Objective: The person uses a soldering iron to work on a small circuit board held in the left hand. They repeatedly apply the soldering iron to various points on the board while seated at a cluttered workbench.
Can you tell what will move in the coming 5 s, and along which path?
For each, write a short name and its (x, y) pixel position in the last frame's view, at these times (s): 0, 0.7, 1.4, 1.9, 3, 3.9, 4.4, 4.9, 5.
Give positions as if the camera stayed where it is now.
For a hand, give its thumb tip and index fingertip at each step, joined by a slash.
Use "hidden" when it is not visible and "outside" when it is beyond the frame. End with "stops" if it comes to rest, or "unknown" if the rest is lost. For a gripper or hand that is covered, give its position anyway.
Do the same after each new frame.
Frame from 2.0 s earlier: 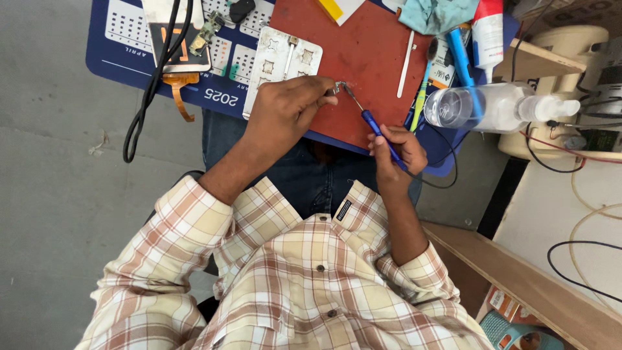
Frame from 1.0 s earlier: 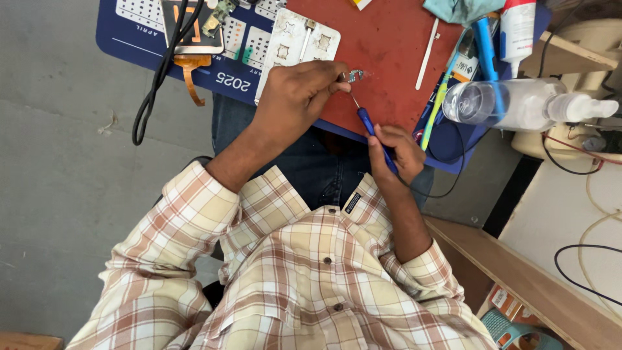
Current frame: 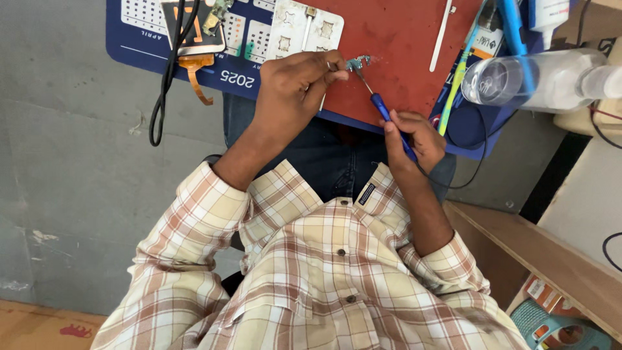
small teal circuit board: (357, 63) (358, 61) (370, 62) (371, 61) (366, 73) stops
metal tweezers: (328, 66) (327, 67) (327, 74) (324, 80) (325, 83) (326, 81) (325, 71) (321, 59) (323, 56)
left hand: (344, 69)/(337, 69) (342, 69)/(334, 72) (342, 71)/(327, 84) (344, 74)/(352, 70) (337, 73)/(346, 69) (335, 73)/(341, 74) (336, 68)/(321, 85) (339, 63)/(330, 74) (340, 63)/(333, 69)

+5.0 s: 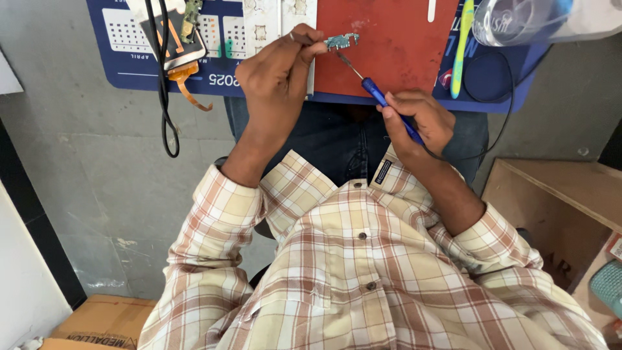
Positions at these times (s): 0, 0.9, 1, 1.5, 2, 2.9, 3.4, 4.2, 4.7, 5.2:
metal tweezers: (293, 37) (305, 36) (304, 38) (306, 39) (308, 38) (308, 36) (308, 38) (308, 36) (307, 35) (306, 32)

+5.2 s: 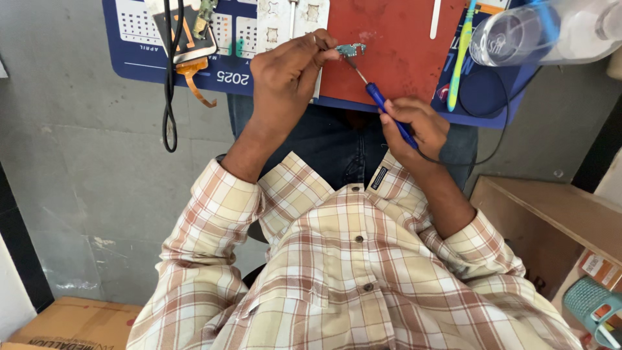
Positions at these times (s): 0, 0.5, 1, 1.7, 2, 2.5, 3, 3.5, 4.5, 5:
blue soldering iron: (379, 97) (373, 103) (373, 102) (373, 102) (373, 100) (363, 106) (355, 111) (357, 107) stops
metal tweezers: (316, 41) (316, 40) (319, 34) (320, 34) (321, 35) (330, 40) (330, 35) (329, 36) (333, 41) (333, 41)
left hand: (327, 47)/(322, 47) (326, 45)/(321, 44) (333, 42)/(326, 31) (333, 42)/(325, 30) (334, 43)/(327, 31) (339, 46)/(333, 32) (340, 43)/(334, 30) (338, 46)/(333, 35) (346, 48)/(332, 39) (346, 48)/(334, 37)
right hand: (382, 112)/(390, 110) (378, 116)/(384, 114) (378, 116)/(384, 112) (377, 115)/(385, 111) (377, 113)/(385, 111) (364, 121)/(371, 117) (356, 124)/(359, 121) (359, 122)/(363, 119) stops

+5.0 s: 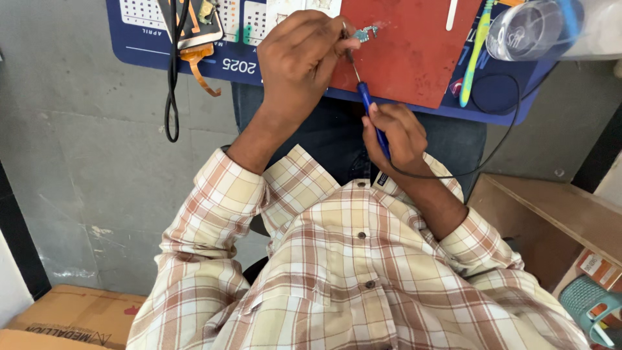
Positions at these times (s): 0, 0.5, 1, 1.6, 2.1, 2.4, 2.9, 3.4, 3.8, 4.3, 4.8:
blue soldering iron: (366, 98) (367, 100) (367, 103) (368, 98) (405, 77) (418, 68) (411, 80) (415, 76) (420, 77) (423, 75) (389, 94)
small teal circuit board: (363, 35) (364, 34) (362, 36) (364, 34) (367, 36) (361, 43) (360, 47) (361, 46) (362, 48) (362, 45) (360, 26)
metal tweezers: (345, 29) (344, 28) (342, 30) (344, 28) (333, 35) (329, 35) (331, 54) (336, 56) (341, 49) (344, 49) (350, 46)
left hand: (359, 37)/(347, 25) (358, 37)/(345, 30) (358, 38)/(345, 28) (358, 36)/(344, 29) (349, 35)/(336, 46) (339, 37)/(347, 30) (334, 50)/(346, 39) (342, 47)/(347, 44) (344, 45)/(347, 43) (348, 43)/(347, 39) (358, 43)/(348, 36)
right hand: (367, 115)/(373, 113) (368, 114)/(374, 113) (366, 115)/(372, 113) (368, 116)/(374, 112) (409, 95)/(417, 87) (427, 74)/(429, 67) (421, 83)/(425, 78) (427, 83)/(430, 77) (432, 82)/(434, 78) (435, 82)/(438, 78) (394, 106)/(403, 107)

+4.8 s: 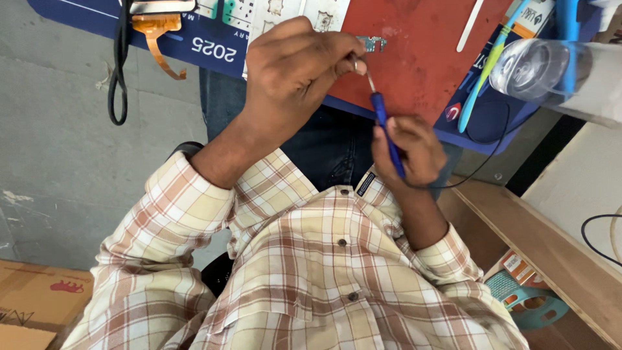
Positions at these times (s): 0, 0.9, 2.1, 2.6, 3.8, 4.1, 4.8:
blue soldering iron: (380, 111) (381, 111) (385, 113) (387, 112) (415, 117) (399, 111) (385, 117)
small teal circuit board: (370, 44) (375, 50) (371, 53) (371, 52) (376, 31) (373, 38) (379, 42)
metal tweezers: (355, 63) (353, 55) (359, 58) (360, 59) (375, 14) (374, 17) (372, 22)
left hand: (363, 60)/(355, 53) (366, 61)/(351, 53) (369, 66)/(350, 54) (369, 68)/(352, 54) outside/(313, 19) outside/(330, 14) outside/(313, 7)
right hand: (383, 124)/(393, 128) (376, 123)/(383, 130) (378, 122)/(384, 130) (380, 123)/(386, 131) (407, 133)/(417, 139) (392, 125)/(406, 131) (379, 128)/(390, 131)

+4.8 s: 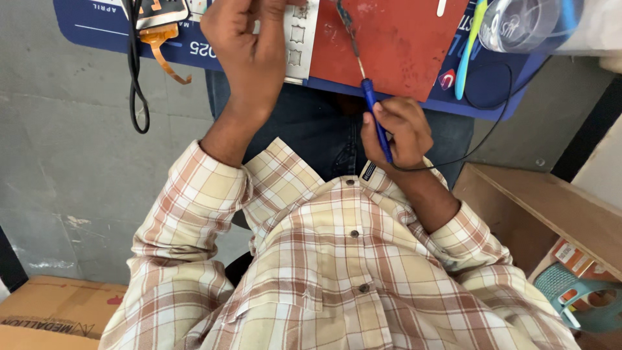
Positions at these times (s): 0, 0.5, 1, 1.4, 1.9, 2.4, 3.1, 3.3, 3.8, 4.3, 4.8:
blue soldering iron: (371, 98) (363, 89) (386, 92) (377, 87) (376, 90) (366, 84) (363, 87) (360, 88) (360, 85) (368, 81) (371, 82)
metal tweezers: (336, 4) (331, 4) (299, 5) (315, 16) (316, 19) (299, 10) (302, 17) (305, 20) (307, 17) stops
left hand: outside outside outside (319, 3)/outside (324, 11)/(301, 6) (330, 19)/(304, 21) (332, 24)/(310, 16) (335, 26)/(313, 17) (329, 17)/(309, 15) (331, 18)/(310, 14) (329, 25)/(311, 23)
right hand: (369, 110)/(378, 110) (358, 105)/(370, 100) (380, 108)/(390, 106) (372, 104)/(383, 103) (373, 105)/(383, 105) (362, 100)/(373, 98) (360, 101)/(370, 105) (358, 101)/(368, 105) (360, 102)/(368, 100) (364, 99)/(373, 97) (366, 100)/(374, 100)

